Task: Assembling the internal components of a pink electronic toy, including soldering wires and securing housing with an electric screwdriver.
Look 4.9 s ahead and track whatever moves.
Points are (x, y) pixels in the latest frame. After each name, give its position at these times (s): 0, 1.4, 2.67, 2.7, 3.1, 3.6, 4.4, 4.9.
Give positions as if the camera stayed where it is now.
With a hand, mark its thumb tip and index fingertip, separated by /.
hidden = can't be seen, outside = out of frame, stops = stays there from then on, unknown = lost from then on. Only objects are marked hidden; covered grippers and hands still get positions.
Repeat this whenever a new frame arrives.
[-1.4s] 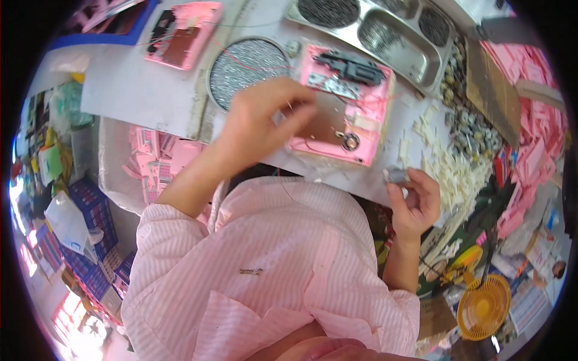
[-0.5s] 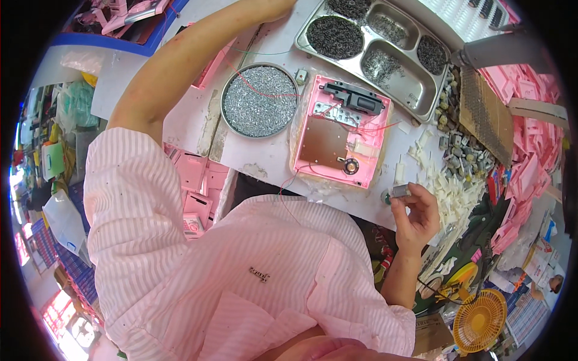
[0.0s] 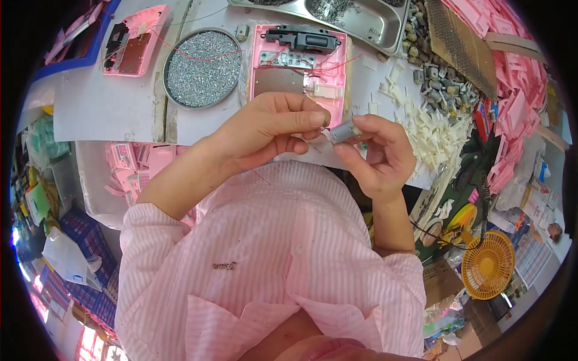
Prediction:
small silver motor: (342, 133) (333, 140) (335, 67) (334, 69) (328, 66) (330, 66) stops
black soldering iron: (484, 213) (484, 213) (484, 213) (484, 213) (484, 213) (484, 213) (484, 213) (481, 225)
thin red and green wire leads: (312, 69) (312, 69) (291, 72) (292, 72) (294, 43) (314, 66) (330, 87) (326, 80)
left hand: (317, 114)/(326, 123) (313, 136)/(316, 122) (282, 77)/(278, 71) (282, 77)/(278, 71) (298, 54)/(291, 46) (301, 72)/(305, 59) (312, 85)/(315, 80) (312, 81)/(315, 77)
right hand: (336, 149)/(354, 118) (319, 147)/(343, 139) (334, 78)/(340, 63) (334, 77)/(339, 63) (333, 76)/(338, 62) (317, 76)/(321, 67) (341, 109)/(346, 101) (485, 215)/(481, 213)

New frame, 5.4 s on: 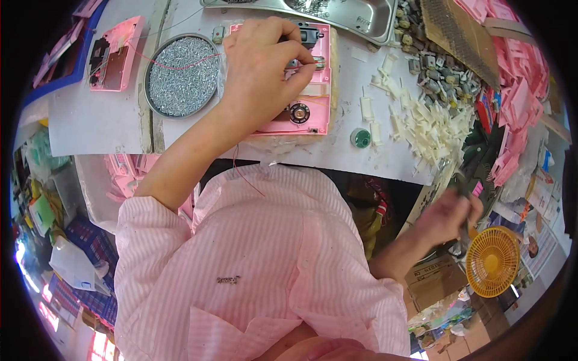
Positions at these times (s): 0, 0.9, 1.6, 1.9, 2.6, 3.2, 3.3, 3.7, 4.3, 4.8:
black soldering iron: (464, 212) (371, 120) (369, 128) (378, 127) (367, 114) (366, 117) (375, 124) (386, 131) (405, 135) (328, 58)
thin red and green wire leads: (315, 62) (316, 65) (316, 65) (316, 64) hidden hidden hidden hidden (295, 65) (300, 51)
left hand: (306, 69)/(304, 59) (309, 71)/(304, 63) (308, 70)/(303, 63) (309, 69)/(304, 63) (314, 64)/(306, 60) (316, 65)/(306, 62) (316, 64)/(306, 63) (318, 66)/(308, 60) (287, 68)/(272, 55) (292, 59)/(288, 56)
right hand: (462, 197)/(466, 195) (359, 120)/(377, 109) (358, 125)/(377, 115) (368, 123)/(387, 113) (357, 111)/(375, 99) (357, 113)/(375, 102) (365, 116)/(384, 106) (376, 119)/(397, 109) (393, 123)/(412, 115) (345, 78)/(368, 50)

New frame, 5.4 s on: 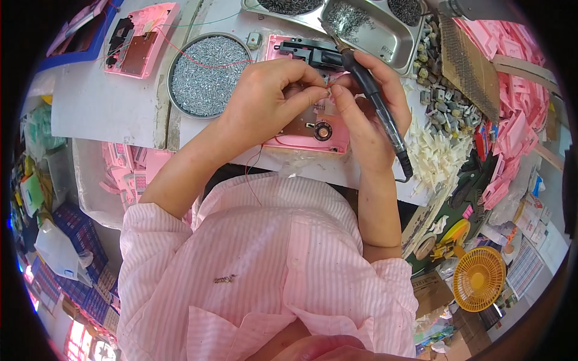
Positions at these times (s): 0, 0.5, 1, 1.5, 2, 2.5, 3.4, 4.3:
black soldering iron: (372, 92) (401, 110) (395, 144) (385, 140) (394, 141) (391, 134) (420, 161) (419, 156)
thin red and green wire leads: (329, 88) (342, 67) (321, 67) (320, 66) (320, 67) (321, 66) (308, 68) (309, 66)
left hand: (316, 92)/(311, 85) (332, 71)/(327, 64) (311, 73)/(302, 68) stops
right hand: (336, 88)/(354, 55) (366, 98)/(393, 70) (372, 129)/(385, 112) (359, 123)/(373, 106) (364, 127)/(371, 109) (362, 120)/(365, 102) (400, 145)/(414, 129) (398, 141)/(413, 126)

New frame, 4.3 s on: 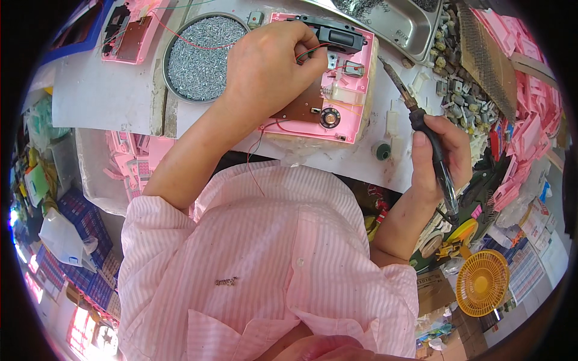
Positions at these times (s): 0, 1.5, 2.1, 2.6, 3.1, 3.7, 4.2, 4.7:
black soldering iron: (434, 152) (408, 178) (415, 177) (416, 179) (411, 177) (483, 257) (486, 239) (487, 232)
left hand: (319, 51)/(306, 45) (333, 104)/(330, 98) (329, 105)/(328, 100) (329, 111)/(328, 106) (331, 112)/(326, 108) (320, 105)/(323, 101) (321, 101)/(331, 95) (298, 78)/(312, 66)
right hand: (413, 133)/(430, 118) (380, 158)/(390, 146) (387, 157)/(396, 144) (391, 163)/(402, 150) (381, 158)/(391, 145) (487, 252)/(486, 254) (489, 228)/(489, 228) (329, 149)/(342, 120)

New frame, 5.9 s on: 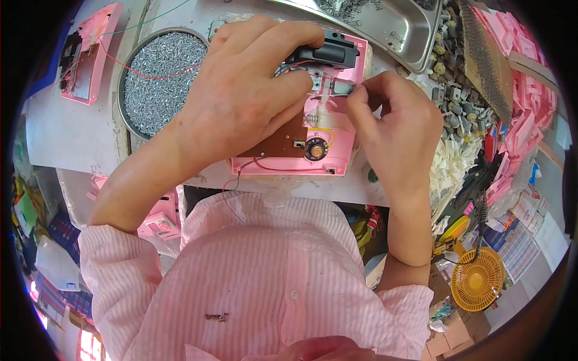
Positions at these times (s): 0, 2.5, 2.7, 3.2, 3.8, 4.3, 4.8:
pink plastic back cover: hidden (538, 226) (546, 226) (519, 227) (529, 232) (511, 222) (453, 184)
left hand: (294, 94)/(307, 81) (283, 146)/(320, 105) (286, 155)/(306, 116) (285, 149)/(325, 108) (244, 194)/(232, 170) (234, 144)/(244, 123) (285, 135)/(297, 116)
right hand: (354, 93)/(368, 101) (532, 218)/(530, 193) (532, 211)/(526, 201) (508, 216)/(505, 204) (520, 211)/(516, 199) (505, 199)/(500, 181) (465, 173)/(491, 164)

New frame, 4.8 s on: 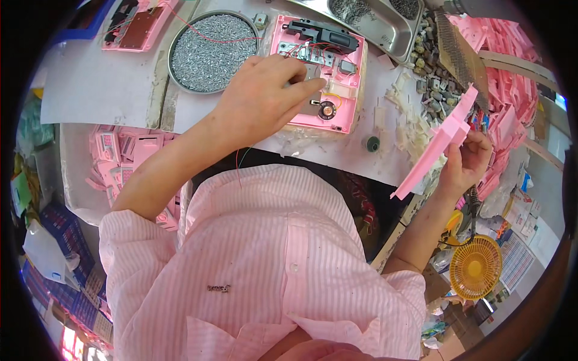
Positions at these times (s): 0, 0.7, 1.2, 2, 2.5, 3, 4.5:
pink plastic back cover: (438, 143) (340, 70) (315, 74) (310, 67) stops
gray electric screwdriver: hidden hidden hidden (491, 7) (512, 164) (497, 203) (468, 172)
left hand: (304, 98)/(314, 84) (299, 90)/(279, 39) (274, 98)/(260, 66) (216, 48)/(207, 53) (287, 111)/(282, 102) (312, 137)/(307, 124) (319, 115)/(323, 103)
right hand: (448, 142)/(470, 133) (358, 104)/(385, 75) (335, 100)/(340, 72) outside (492, 147)/(493, 61) (485, 232)/(510, 150) (447, 161)/(457, 121)

